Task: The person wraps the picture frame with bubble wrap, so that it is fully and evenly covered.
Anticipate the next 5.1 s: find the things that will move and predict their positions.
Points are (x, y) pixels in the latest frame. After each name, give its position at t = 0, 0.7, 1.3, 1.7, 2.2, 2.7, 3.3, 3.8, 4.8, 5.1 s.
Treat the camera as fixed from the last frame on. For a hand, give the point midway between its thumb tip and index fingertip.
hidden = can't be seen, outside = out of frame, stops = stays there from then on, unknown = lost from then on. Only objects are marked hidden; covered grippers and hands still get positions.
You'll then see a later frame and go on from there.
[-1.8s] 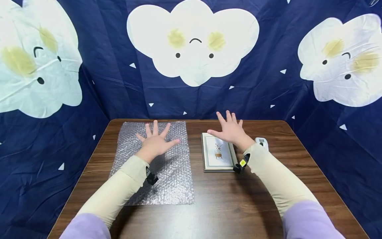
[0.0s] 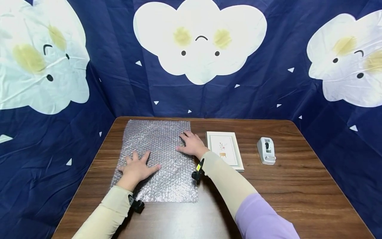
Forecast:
left hand: (149, 158) (145, 158) (144, 157) (143, 156) (143, 154) (141, 156) (142, 160) (146, 141) (141, 144) (139, 145)
right hand: (172, 142) (176, 147) (177, 152) (177, 154) (177, 155) (177, 155) (177, 149) (171, 159) (175, 168) (178, 164)

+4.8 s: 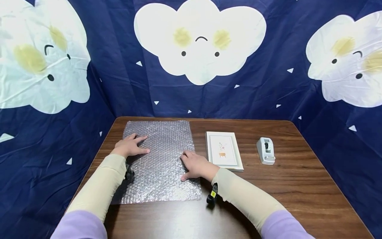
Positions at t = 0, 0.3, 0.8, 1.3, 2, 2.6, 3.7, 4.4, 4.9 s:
white picture frame: (224, 151) (224, 151) (224, 151) (224, 151) (224, 151) (224, 151) (232, 138) (225, 135) (206, 136)
left hand: (142, 144) (139, 145) (138, 144) (141, 143) (136, 155) (140, 156) (212, 145) unknown
right hand: (175, 168) (178, 164) (180, 156) (177, 168) (183, 161) (189, 151) (231, 147) (226, 143) (208, 145)

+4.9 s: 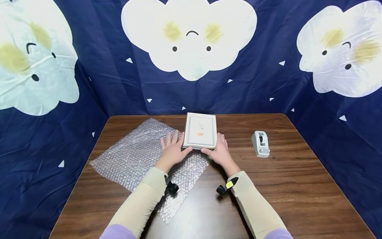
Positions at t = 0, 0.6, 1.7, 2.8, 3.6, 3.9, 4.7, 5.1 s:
clear bubble wrap sheet: (154, 161) (154, 161) (154, 161) (180, 161) (188, 159) (188, 159) (188, 157) (187, 153)
white picture frame: (201, 131) (179, 141) (155, 154) (180, 154) (188, 152) stops
left hand: (182, 140) (160, 152) (133, 168) (159, 168) (164, 147) (171, 142) stops
right hand: (203, 141) (184, 150) (161, 164) (186, 164) (205, 173) (208, 184) (207, 175) (205, 158)

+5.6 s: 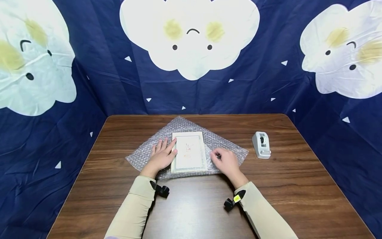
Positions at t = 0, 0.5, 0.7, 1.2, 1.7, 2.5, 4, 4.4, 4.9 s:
right hand: (207, 155) (206, 157) (206, 157) (205, 153) (192, 140) (190, 141) (187, 126) (185, 131) (186, 143)

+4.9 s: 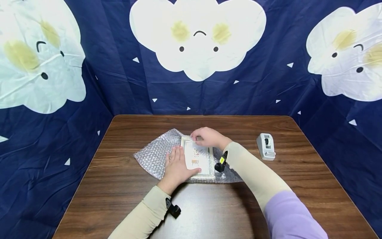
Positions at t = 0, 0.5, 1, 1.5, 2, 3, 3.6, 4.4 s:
right hand: (191, 143) (190, 148) (185, 154) (188, 158) (188, 158) unknown

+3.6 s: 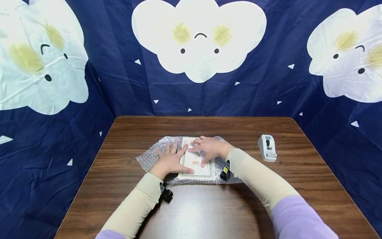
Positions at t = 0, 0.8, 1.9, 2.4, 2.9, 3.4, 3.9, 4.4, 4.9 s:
clear bubble wrap sheet: (195, 161) (195, 160) (196, 160) (196, 161) (193, 160) (188, 160) (183, 160) stops
right hand: (189, 159) (224, 141) (241, 160) (244, 153) (234, 147) (210, 146) (189, 153) (183, 159) (180, 158)

